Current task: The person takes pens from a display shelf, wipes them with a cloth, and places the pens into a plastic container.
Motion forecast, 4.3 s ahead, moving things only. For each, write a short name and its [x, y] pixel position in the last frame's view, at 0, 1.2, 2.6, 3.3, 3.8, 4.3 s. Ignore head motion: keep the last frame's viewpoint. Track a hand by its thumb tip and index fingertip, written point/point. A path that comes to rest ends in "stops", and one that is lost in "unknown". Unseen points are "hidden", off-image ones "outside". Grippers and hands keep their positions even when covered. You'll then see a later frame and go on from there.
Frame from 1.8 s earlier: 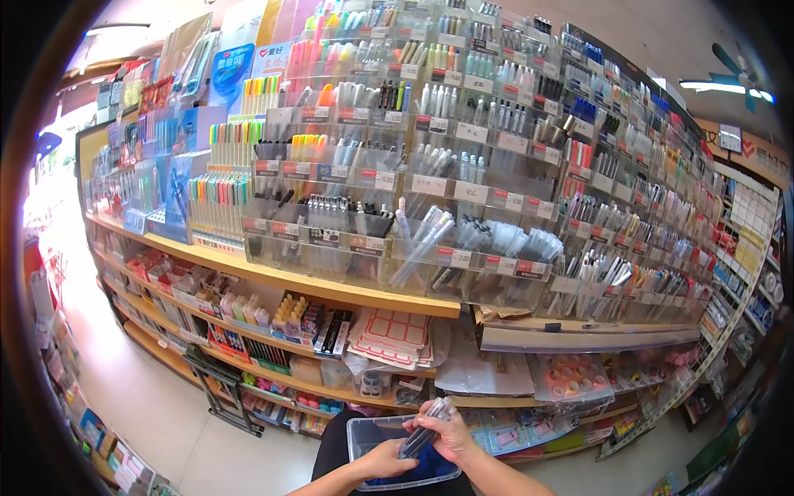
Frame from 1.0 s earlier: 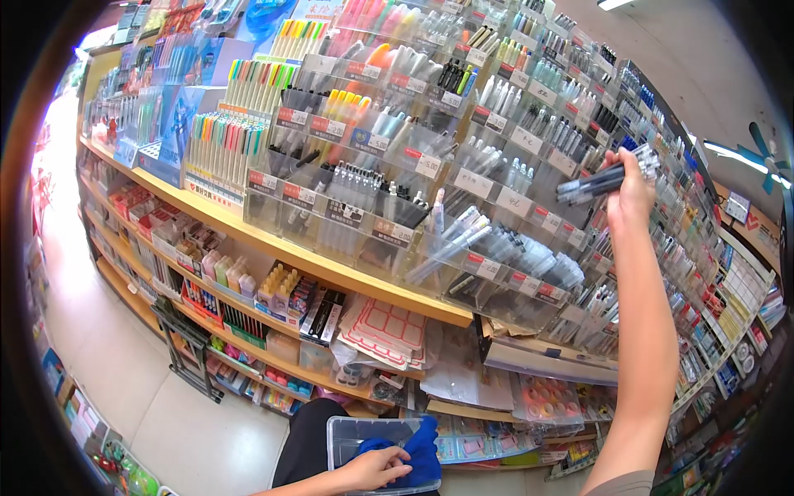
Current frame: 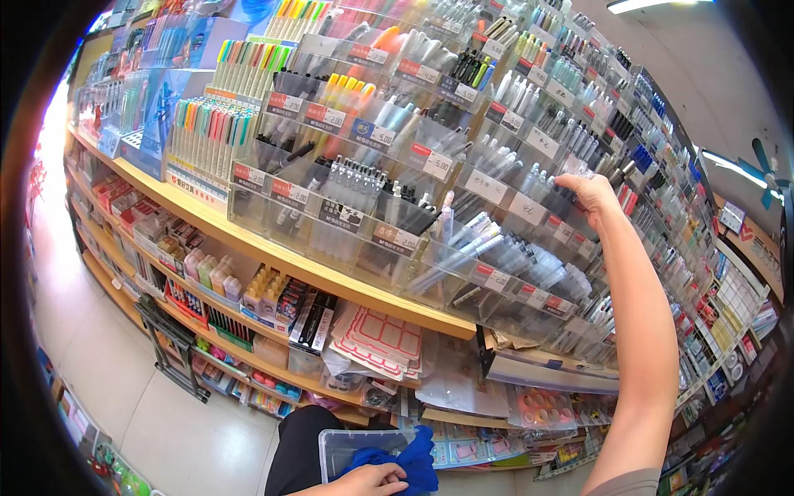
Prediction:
bunch of dark gray pens: [566, 188] [576, 211] [575, 209] [582, 215] stops
right hand: [556, 177]/[564, 184] [580, 195]/[579, 195] [581, 201]/[580, 201] [602, 194]/[603, 185] [598, 197]/[595, 190] [597, 196]/[593, 191]

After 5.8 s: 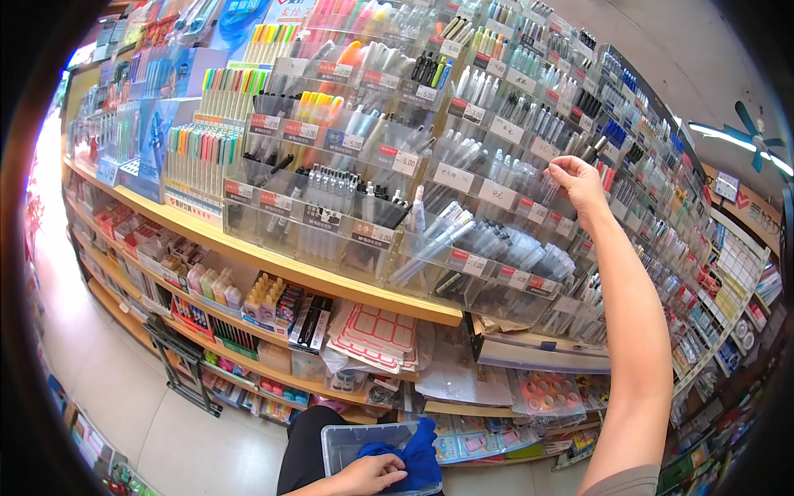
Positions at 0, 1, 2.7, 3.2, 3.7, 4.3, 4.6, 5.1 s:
right hand: [550, 166]/[549, 164] [532, 171]/[534, 170] [540, 149]/[543, 154] [529, 164]/[539, 166] [545, 148]/[542, 157] [514, 158]/[505, 149] [513, 141]/[518, 144] [509, 140]/[508, 139]

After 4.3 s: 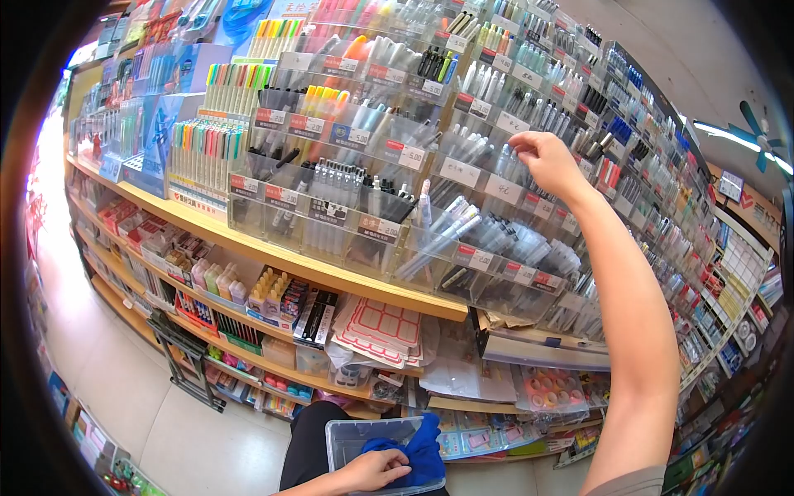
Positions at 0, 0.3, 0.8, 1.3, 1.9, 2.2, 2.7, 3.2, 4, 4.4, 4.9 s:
bunch of pale blue and white pens: [510, 165] [510, 165] [510, 165] [510, 165] [511, 161] [510, 162] [515, 158] [566, 129] [389, 425] [393, 418] [379, 417]
left hand: [408, 470]/[406, 463] [405, 470]/[404, 464] [408, 471]/[406, 465] [406, 470]/[404, 465] [408, 470]/[404, 466] [408, 471]/[405, 465] [408, 471]/[405, 466] [407, 469]/[405, 464] [392, 440]/[399, 442] [394, 440]/[400, 439] [383, 441]/[390, 437]
right hand: [520, 153]/[511, 144] [520, 137]/[524, 139] [516, 135]/[514, 134] [510, 167]/[504, 155] [516, 155]/[508, 145] [521, 149]/[515, 138] [532, 134]/[527, 130] [603, 107]/[596, 103] [419, 390]/[409, 385] [373, 469]/[380, 468] [407, 423]/[406, 421]

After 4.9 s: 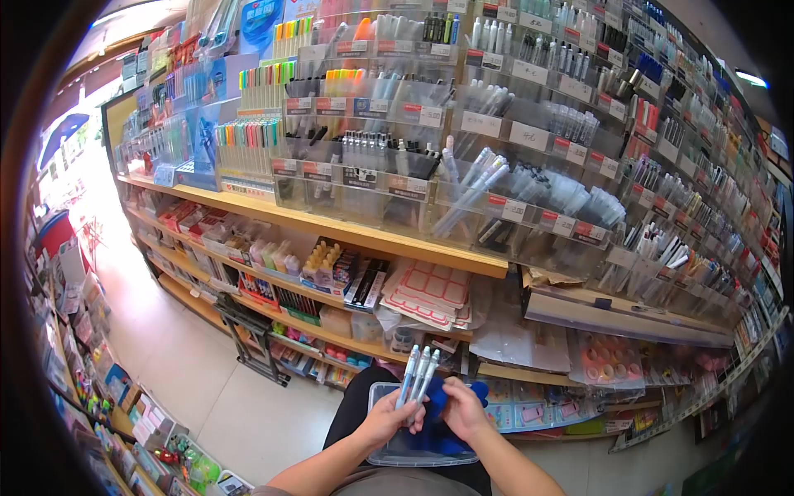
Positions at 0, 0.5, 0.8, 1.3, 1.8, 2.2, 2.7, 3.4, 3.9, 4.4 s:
blue cloth: [440, 415] [442, 392] [447, 406] [454, 391] [449, 404] [443, 385] [438, 392] [447, 403] [441, 409] [437, 412]
bunch of pale blue and white pens: [417, 378] [425, 398] [431, 403] [438, 404] [435, 403] [419, 381] [419, 382] [430, 396] [413, 390] [406, 381]
left hand: [417, 402]/[426, 399] [427, 417]/[432, 417] [428, 421]/[425, 423] [428, 422]/[427, 423] [430, 424]/[431, 424] [422, 404]/[424, 404] [425, 404]/[422, 409] [420, 383]/[421, 369] [418, 358]/[432, 368] [399, 341]/[407, 353]
right hand: [446, 386]/[445, 384] [435, 386]/[436, 362] [439, 369]/[440, 369] [482, 348]/[459, 353] [458, 358]/[447, 367] [456, 373]/[442, 370] [418, 366]/[434, 353] [418, 404]/[426, 382] [409, 411]/[408, 403] [411, 417]/[408, 409]

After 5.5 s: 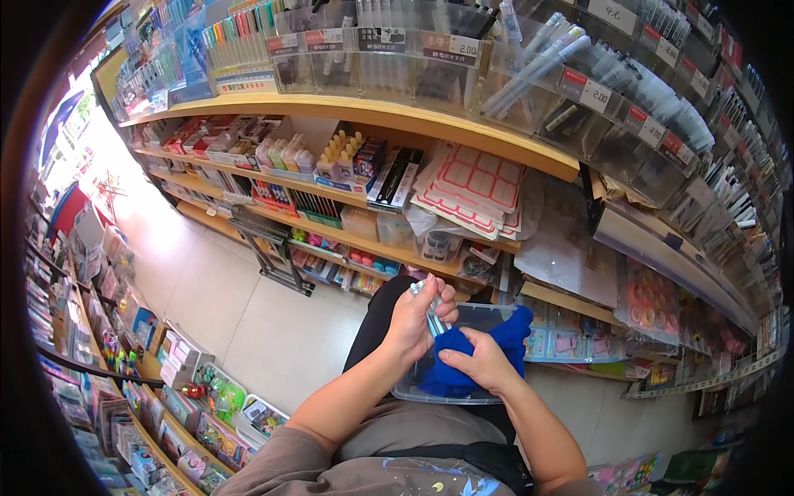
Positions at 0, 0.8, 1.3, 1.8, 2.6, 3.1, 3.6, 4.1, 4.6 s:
blue cloth: [476, 352] [472, 343] [489, 343] stops
bunch of pale blue and white pens: [432, 315] [434, 302] [458, 301] [448, 309] stops
left hand: [430, 275]/[438, 289] [416, 241]/[432, 255] [453, 268]/[463, 271] [450, 272]/[458, 272] [476, 311]/[480, 305] [474, 313]/[477, 308] stops
right hand: [440, 355]/[439, 343] [507, 316]/[477, 312] [457, 335]/[448, 327] [447, 360]/[439, 339] [470, 334]/[446, 339] [466, 338]/[450, 332] [466, 339]/[447, 340] stops

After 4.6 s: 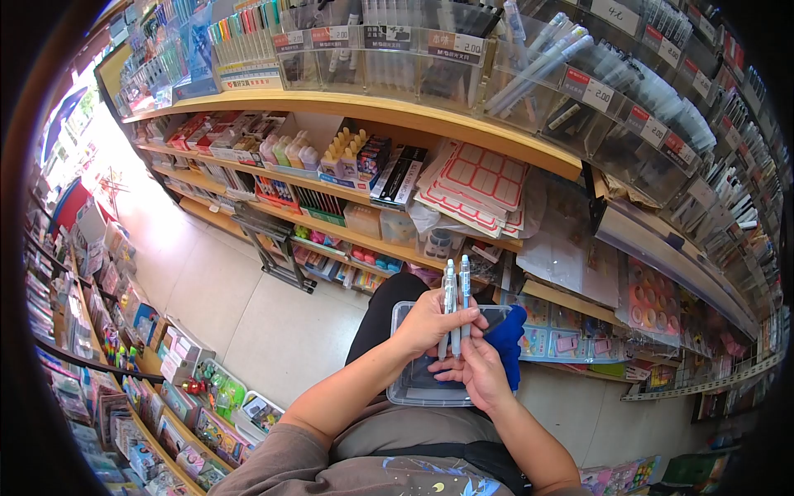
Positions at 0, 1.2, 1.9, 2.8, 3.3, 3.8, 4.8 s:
light blue pen: [466, 301] [479, 301] [496, 351] [497, 365] [494, 369] [494, 368] [486, 341]
left hand: [477, 310]/[476, 310] [481, 312]/[490, 313] [468, 306]/[494, 309] [461, 306]/[494, 309] unknown
right hand: [465, 336]/[448, 342] [460, 338]/[463, 338] [457, 354]/[466, 349] [455, 363]/[464, 364] [451, 365]/[460, 361] [451, 363]/[463, 363] [494, 338]/[498, 339]

